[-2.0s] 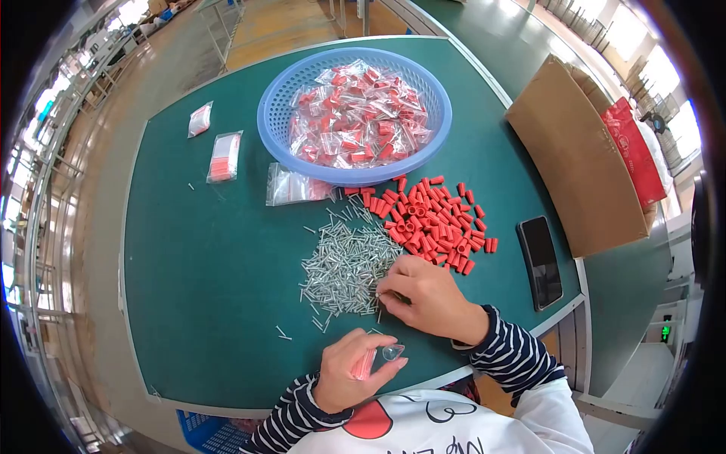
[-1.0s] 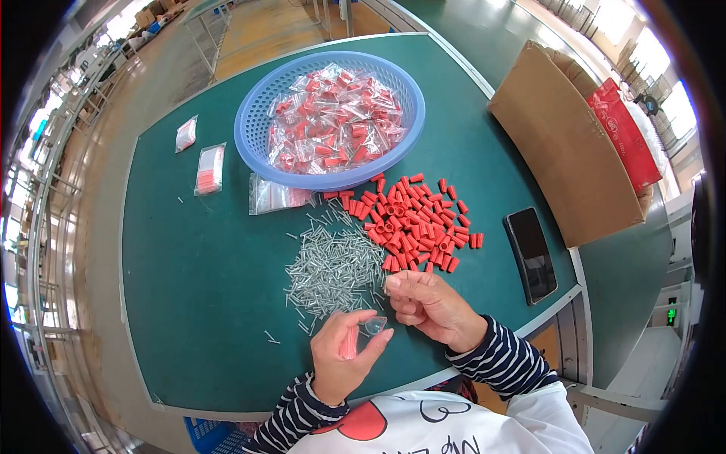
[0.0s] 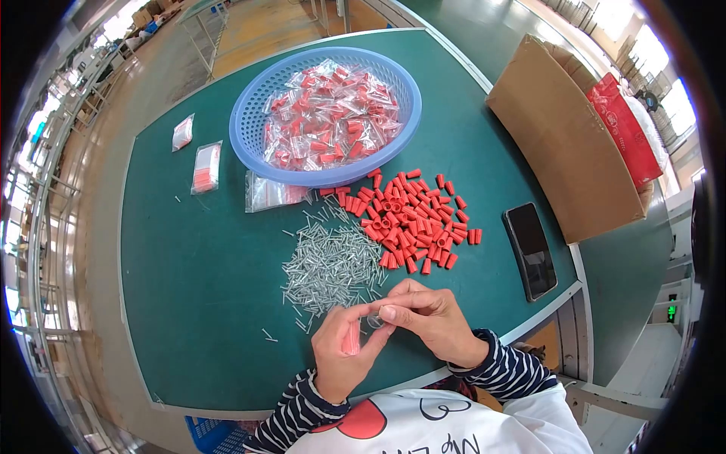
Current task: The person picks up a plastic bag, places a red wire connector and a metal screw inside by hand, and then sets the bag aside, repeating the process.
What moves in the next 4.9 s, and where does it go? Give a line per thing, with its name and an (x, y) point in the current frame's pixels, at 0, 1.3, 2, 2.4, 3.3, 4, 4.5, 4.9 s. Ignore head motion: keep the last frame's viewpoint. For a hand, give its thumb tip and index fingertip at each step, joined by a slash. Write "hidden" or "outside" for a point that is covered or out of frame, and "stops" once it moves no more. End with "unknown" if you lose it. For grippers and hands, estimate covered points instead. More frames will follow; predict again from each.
bundle of small zip bags: (351, 338) (354, 340) (359, 346) (360, 349) (344, 354) (334, 353) (338, 354) (343, 363)
small clear zip bag: (374, 321) (380, 323) (382, 327) (375, 335) (387, 329) (385, 330) (381, 330) (383, 336)
red wire connector: hidden (417, 305) (379, 325) hidden hidden hidden hidden hidden
left hand: (385, 327)/(369, 308) (389, 332)/(373, 311) (387, 335)/(376, 312) (386, 336)/(375, 320) (381, 338)/(376, 323) (376, 338)/(371, 327) (372, 333)/(366, 329) (378, 343)/(374, 336)
right hand: (385, 314)/(371, 304) (420, 314)/(413, 299) (395, 342)/(385, 320) (393, 348)/(385, 332) (399, 339)/(401, 328) (395, 335)/(391, 324) (391, 330)/(390, 322) (394, 344)/(391, 335)

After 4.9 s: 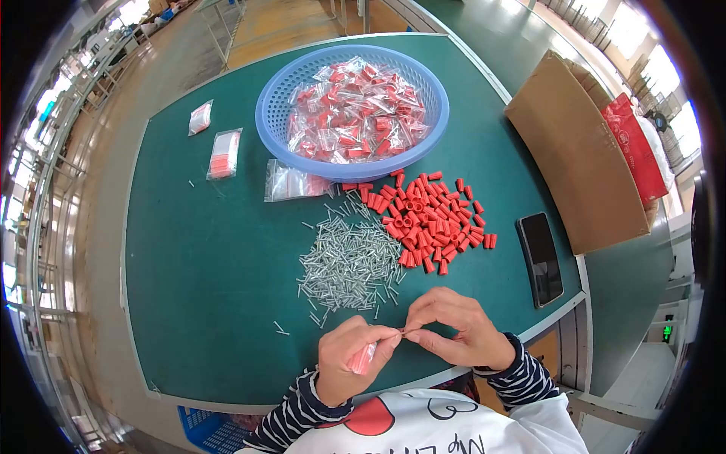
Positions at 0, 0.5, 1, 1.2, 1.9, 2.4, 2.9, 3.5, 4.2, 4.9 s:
bundle of small zip bags: (361, 359) (334, 384) (324, 331) (326, 316) (359, 314) (350, 309) (347, 306) (342, 305) (344, 320) (365, 334)
small clear zip bag: (403, 333) (383, 354) hidden hidden hidden hidden hidden hidden hidden hidden
small clear zip bag: hidden hidden hidden hidden hidden (369, 300) (384, 296) (395, 286) (395, 298) (392, 295)
left hand: (397, 340)/(393, 332) (363, 366)/(356, 354) (350, 328)/(316, 293) (355, 309)/(323, 276) (358, 285)/(383, 269) (339, 273)/(372, 265) (360, 279)/(374, 268) (346, 277)/(358, 302) (387, 300)/(380, 291) (388, 304)/(383, 303)
right hand: (414, 340)/(412, 331) (402, 354)/(400, 349) (438, 453)/(411, 452) outside (381, 324)/(386, 305) (384, 300)/(386, 291) (382, 296)/(380, 288) (402, 287)/(392, 280) (399, 291)/(395, 281) (400, 300)/(399, 293)

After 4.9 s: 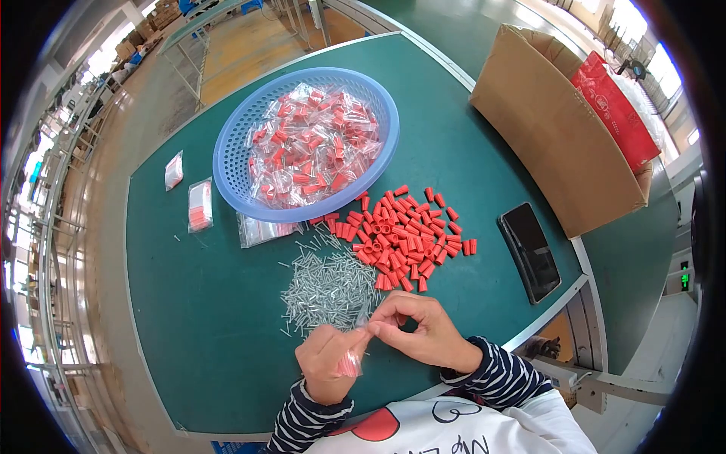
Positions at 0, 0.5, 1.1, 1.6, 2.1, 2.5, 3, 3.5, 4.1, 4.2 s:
bundle of small zip bags: (346, 364) (330, 350) (330, 356) (349, 354) (344, 357) (343, 356) (366, 384) (368, 394) stops
small clear zip bag: (366, 325) (374, 330) (369, 320) (368, 326) (373, 326) (380, 321) (385, 355) (393, 374) (384, 390) (384, 390)
left hand: (366, 333)/(358, 334) (370, 336)/(363, 328) (359, 331)/(352, 328) (368, 334)/(364, 324) (361, 336)/(357, 329) (365, 341)/(361, 339) (387, 371)/(381, 366) (400, 388)/(397, 358) (398, 408)/(394, 381) (397, 408)/(393, 380)
right hand: (373, 330)/(372, 323) (376, 330)/(372, 313) (380, 322)/(381, 309) (377, 330)/(376, 319) (376, 340)/(378, 333) (392, 348)/(383, 339) (409, 368)/(390, 351) (413, 393)/(395, 380) (404, 397)/(387, 391) (407, 398)/(388, 392)

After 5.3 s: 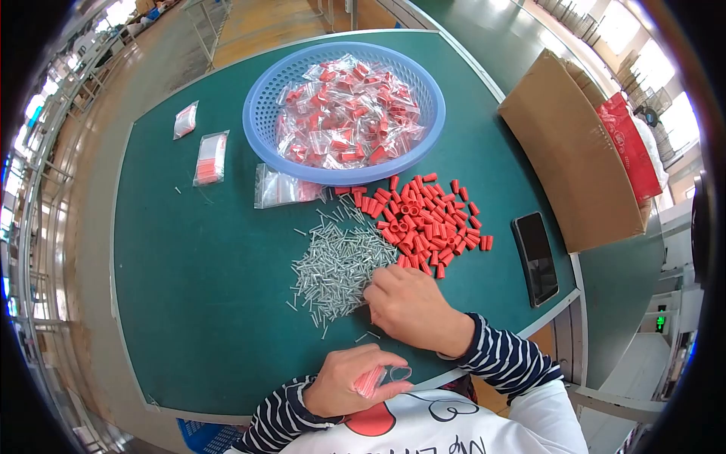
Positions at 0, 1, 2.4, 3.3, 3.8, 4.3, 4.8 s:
bundle of small zip bags: (368, 381) (370, 345) (369, 345) (362, 349) (360, 357) (354, 355) (351, 363)
small clear zip bag: (399, 373) (399, 326) (399, 327) (388, 343) (407, 334) (405, 330) (406, 338)
red wire connector: hidden hidden (434, 315) (392, 342) (397, 339) (402, 337) (407, 334)
left hand: (406, 387)/(401, 365) (410, 338)/(397, 314) (410, 340)/(397, 313) (413, 351)/(383, 336) (402, 339)/(393, 332) (395, 336)/(387, 326) (395, 340)/(384, 333)
right hand: (375, 308)/(375, 300) (436, 319)/(428, 302) (430, 329)/(427, 307) (405, 355)/(400, 336) (418, 340)/(414, 328) (419, 336)/(417, 328) (428, 347)/(429, 340)

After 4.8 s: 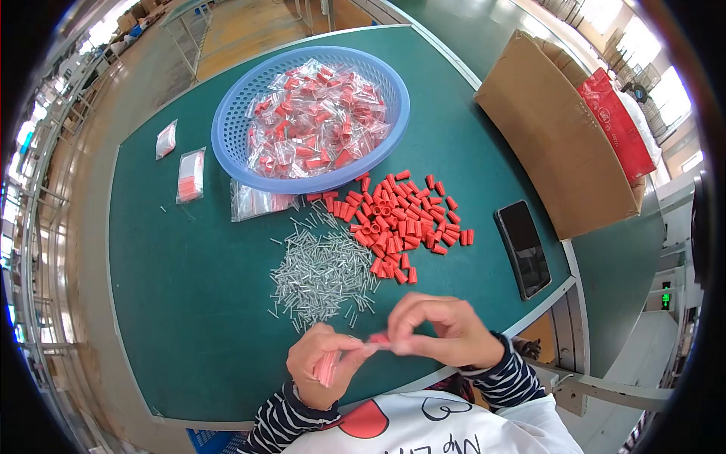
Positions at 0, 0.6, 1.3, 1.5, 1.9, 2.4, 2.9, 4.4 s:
bundle of small zip bags: (326, 368) (324, 358) (329, 363) (327, 364) (322, 362) (299, 345) (306, 346) (319, 351)
small clear zip bag: (378, 342) (372, 329) (371, 335) (366, 334) (358, 336) (392, 193) hidden hidden
red wire connector: (379, 338) hidden hidden hidden hidden (391, 209) hidden hidden
left hand: (369, 344)/(357, 337) (365, 336)/(357, 325) (367, 340)/(359, 333) (361, 339)/(354, 334) (356, 340)/(347, 330) (325, 324)/(328, 324) (317, 320)/(341, 300) (332, 326)/(350, 312)
right hand: (399, 351)/(400, 344) (385, 331)/(384, 324) (382, 336)/(379, 330) (375, 338)/(372, 331) (368, 339)/(364, 329) (409, 168)/(400, 162) (338, 348)/(334, 328) (374, 314)/(373, 313)

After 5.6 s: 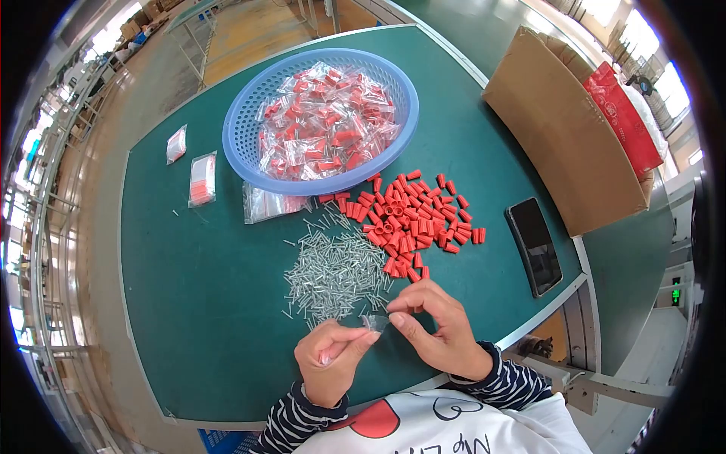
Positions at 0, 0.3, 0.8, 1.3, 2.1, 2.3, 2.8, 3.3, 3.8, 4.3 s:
bundle of small zip bags: (329, 354) (342, 362) (348, 351) (352, 343) (342, 343) (335, 351) (368, 372) (358, 371) (382, 389) (376, 379)
small clear zip bag: (375, 322) (372, 324) (381, 333) (384, 335) (384, 329) (384, 338) (398, 351) (390, 355) (411, 378) (407, 369)
left hand: (374, 336)/(362, 334) (379, 340)/(371, 342) (380, 340)/(378, 329) (376, 333)/(374, 326) (368, 327)/(371, 326) (370, 334)/(370, 338) (399, 364)/(399, 330) (399, 366)/(392, 340) (418, 389)/(418, 368) (416, 378)/(414, 356)
right hand: (393, 319)/(392, 307) (386, 341)/(386, 333) (390, 343)/(391, 336) (390, 342)/(391, 338) (393, 352)/(381, 343) (396, 353)/(387, 340) (415, 368)/(402, 351) (414, 335)/(406, 320) (381, 309)/(383, 300) (386, 308)/(388, 299)

